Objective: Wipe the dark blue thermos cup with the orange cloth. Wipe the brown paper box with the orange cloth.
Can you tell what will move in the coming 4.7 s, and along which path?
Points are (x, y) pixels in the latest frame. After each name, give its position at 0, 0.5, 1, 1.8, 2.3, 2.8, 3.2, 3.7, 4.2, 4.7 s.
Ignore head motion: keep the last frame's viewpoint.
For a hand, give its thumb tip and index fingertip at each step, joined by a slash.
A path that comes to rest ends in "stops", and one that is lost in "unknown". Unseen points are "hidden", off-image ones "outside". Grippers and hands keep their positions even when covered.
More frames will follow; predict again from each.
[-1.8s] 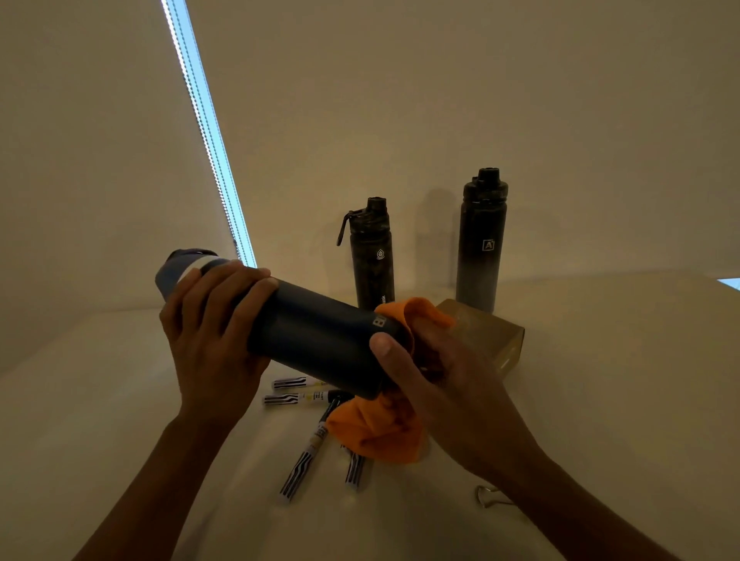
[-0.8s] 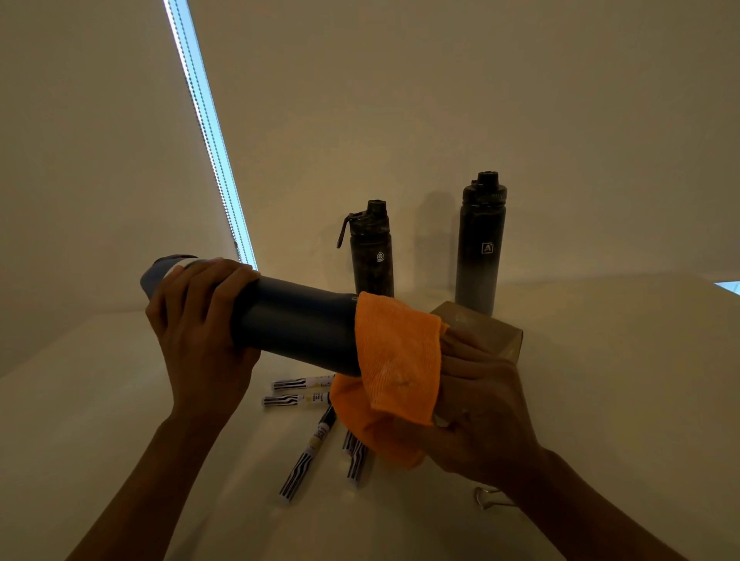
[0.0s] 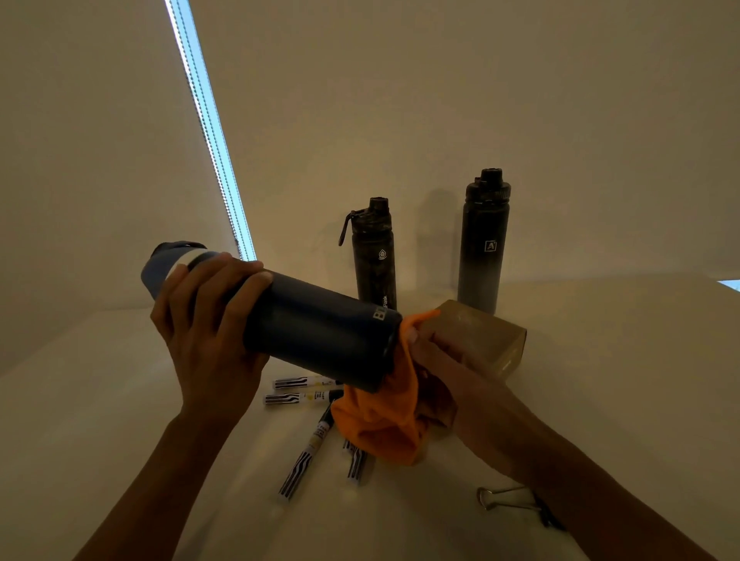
dark blue thermos cup: (273, 315) (311, 292) (323, 285) (235, 256) (268, 281) (263, 276) stops
orange cloth: (390, 399) (389, 405) (385, 400) (396, 385) (396, 387) (397, 387) (410, 386) (463, 371) (553, 358) (519, 402)
left hand: (279, 308)/(257, 271) (320, 316)/(253, 246) (317, 303)/(314, 291) (257, 279)/(216, 266) (288, 303)/(249, 270) (284, 308)/(247, 282) (266, 333)/(252, 328) (324, 360)/(323, 356) (400, 354)/(383, 340) (438, 373)/(414, 345)
right hand: (418, 348)/(401, 339) (398, 358)/(401, 328) (392, 359)/(413, 323) (416, 342)/(409, 335) (422, 342)/(421, 346) (425, 342)/(422, 339) (439, 325)/(446, 329) (539, 274)/(527, 300) (627, 245)/(607, 288) (537, 323)/(521, 336)

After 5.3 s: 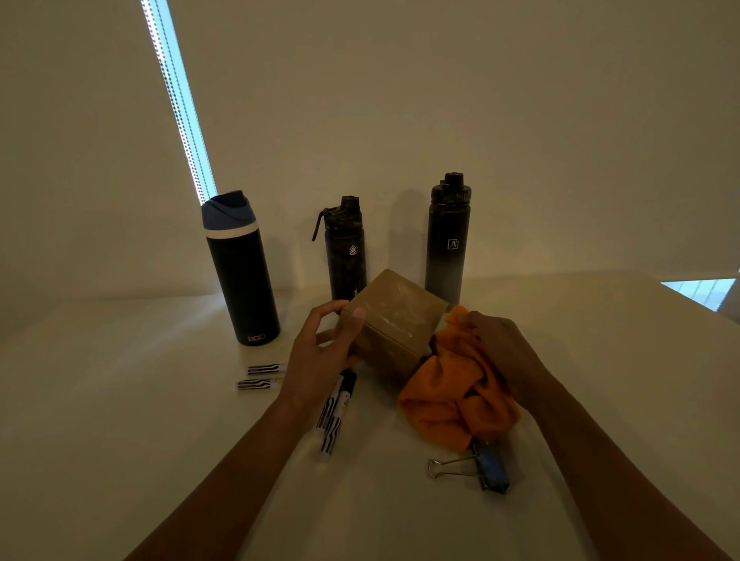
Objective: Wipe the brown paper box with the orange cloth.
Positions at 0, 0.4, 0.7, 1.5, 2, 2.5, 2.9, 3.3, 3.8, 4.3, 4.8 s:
orange cloth: (457, 389) (450, 385) (440, 384) (412, 348) (423, 365) (430, 376) (432, 362) (400, 350) (353, 345) (380, 380) (385, 365)
brown paper box: (393, 324) (381, 321) (349, 304) (318, 272) (320, 272) (318, 270) (319, 271) (312, 265) stops
left hand: (361, 312)/(351, 299) (349, 315)/(329, 302) (306, 303)/(304, 300) (262, 282)/(274, 282) (261, 280)/(275, 281) (261, 280)/(274, 281) (261, 280)/(272, 282) (255, 276)/(265, 278) (257, 275)/(264, 270) (258, 273)/(255, 271) (257, 274)/(256, 271)
right hand: (465, 316)/(456, 327) (447, 310)/(437, 319) (420, 324)/(428, 320) (422, 298)/(406, 328) (429, 290)/(434, 299) (460, 295)/(443, 317) (474, 273)/(423, 286) (391, 323)/(388, 319) (364, 398)/(348, 357) (373, 328)/(383, 343) (401, 305)/(377, 321)

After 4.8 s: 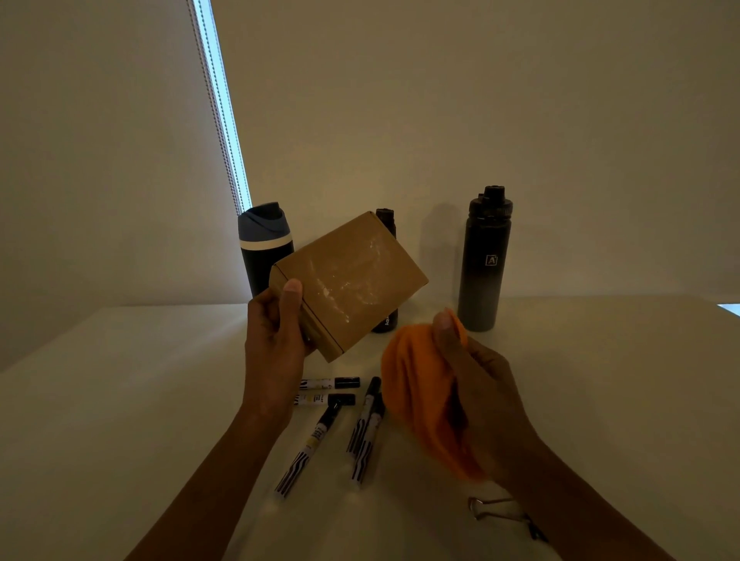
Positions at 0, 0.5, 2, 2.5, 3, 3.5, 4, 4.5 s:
orange cloth: (425, 391) (386, 360) (435, 321) (367, 365) (347, 377) (441, 318) (347, 372) (419, 316)
brown paper box: (348, 285) (355, 282) (346, 286) (339, 298) (362, 304) (352, 308) (348, 301) (356, 312)
left hand: (292, 287)/(290, 284) (292, 288)/(298, 286) (277, 288)/(289, 287) (262, 304)/(272, 299) (283, 296)/(280, 281) (275, 294)/(274, 283) (267, 293)/(266, 282) (279, 294)/(279, 283)
right hand: (444, 326)/(417, 342) (359, 401)/(371, 341) (425, 395)/(433, 316) (390, 480)/(364, 401) (365, 522)/(345, 408) (435, 390)/(443, 312) (358, 455)/(339, 375) (415, 389)/(423, 306)

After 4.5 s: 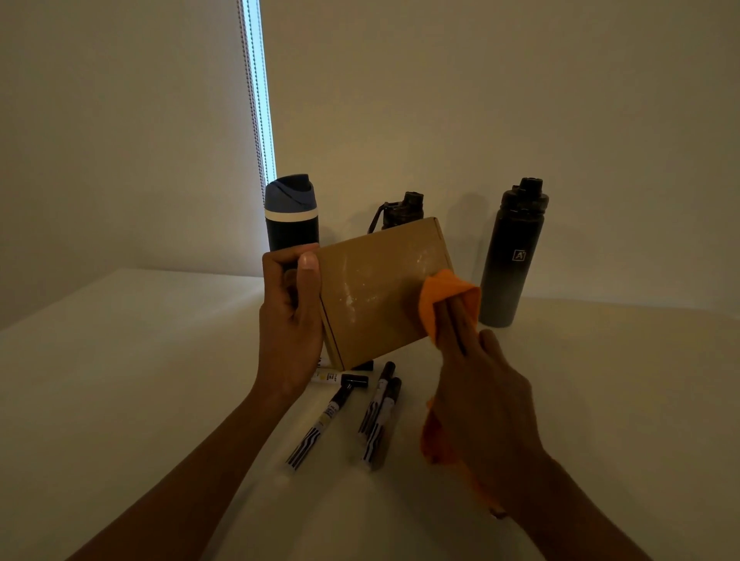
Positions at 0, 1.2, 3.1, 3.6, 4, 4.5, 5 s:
orange cloth: (445, 303) (455, 301) hidden (492, 307) (396, 336) (445, 306) (476, 303)
brown paper box: (382, 291) (387, 299) (403, 290) (402, 297) (405, 288) (409, 307) (408, 301)
left hand: (306, 265)/(306, 255) (310, 264)/(316, 261) (383, 361)/(352, 254) (375, 370)/(342, 257) (376, 366)/(338, 251) (396, 379)/(364, 251) (393, 380)/(360, 251)

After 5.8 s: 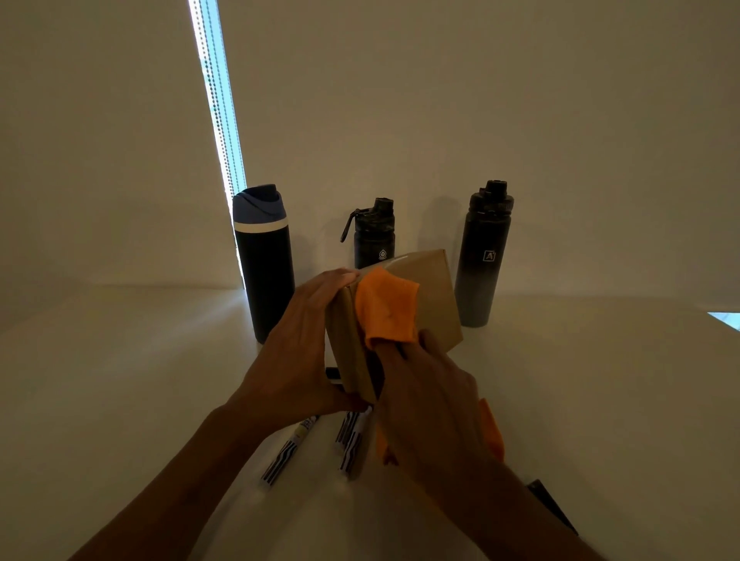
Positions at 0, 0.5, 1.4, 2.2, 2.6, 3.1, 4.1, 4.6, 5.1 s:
orange cloth: (387, 310) (470, 288) (418, 324) (436, 313) (383, 321) (460, 299) (439, 306) (464, 415) (463, 415)
brown paper box: (391, 320) (395, 327) (349, 284) (366, 308) (377, 316) (382, 313) (365, 298) (380, 336) (386, 337)
left hand: (347, 380)/(321, 303) (376, 397)/(348, 276) (344, 361)/(283, 253) (361, 371)/(314, 256) (360, 361)/(313, 285) (366, 374)/(322, 256) (367, 377)/(307, 243) (341, 352)/(332, 279) (341, 359)/(339, 291)
right hand: (359, 401)/(374, 333) (457, 336)/(453, 302) (403, 398)/(407, 367) (423, 366)/(431, 342) (391, 407)/(380, 355) (465, 353)/(452, 319) (391, 367)/(423, 308) (425, 373)/(432, 325) (431, 369)/(431, 298)

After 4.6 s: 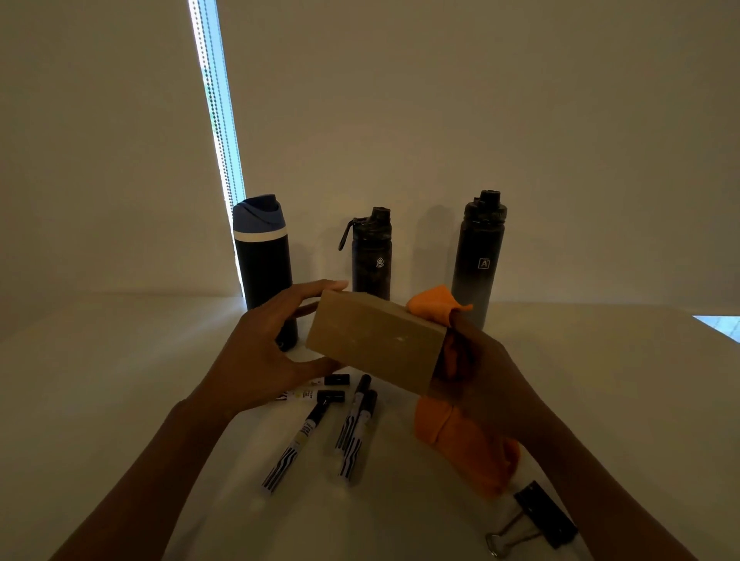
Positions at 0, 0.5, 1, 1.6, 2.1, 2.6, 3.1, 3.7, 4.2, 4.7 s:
orange cloth: (460, 419) (459, 418) (440, 320) (365, 354) (438, 314) (363, 349) (364, 335) (442, 307) (435, 306) (362, 331)
brown paper box: (378, 341) (384, 342) (349, 297) (356, 301) (356, 306) (357, 302) (363, 303) (364, 320) (363, 317) (368, 315)
left hand: (339, 358)/(331, 286) (340, 365)/(337, 297) (314, 350)/(295, 288) (326, 348)/(310, 293) (329, 350)/(314, 297) (331, 350)/(312, 299) (334, 350)/(312, 302) (336, 361)/(319, 309) stops
right hand: (422, 378)/(428, 331) (428, 374)/(428, 304) (422, 359)/(429, 365) (366, 439)/(362, 391) (431, 395)/(426, 343) (361, 440)/(358, 385) (359, 442)/(363, 387) (438, 373)/(430, 324) (418, 390)/(420, 326) (355, 440)/(356, 366)

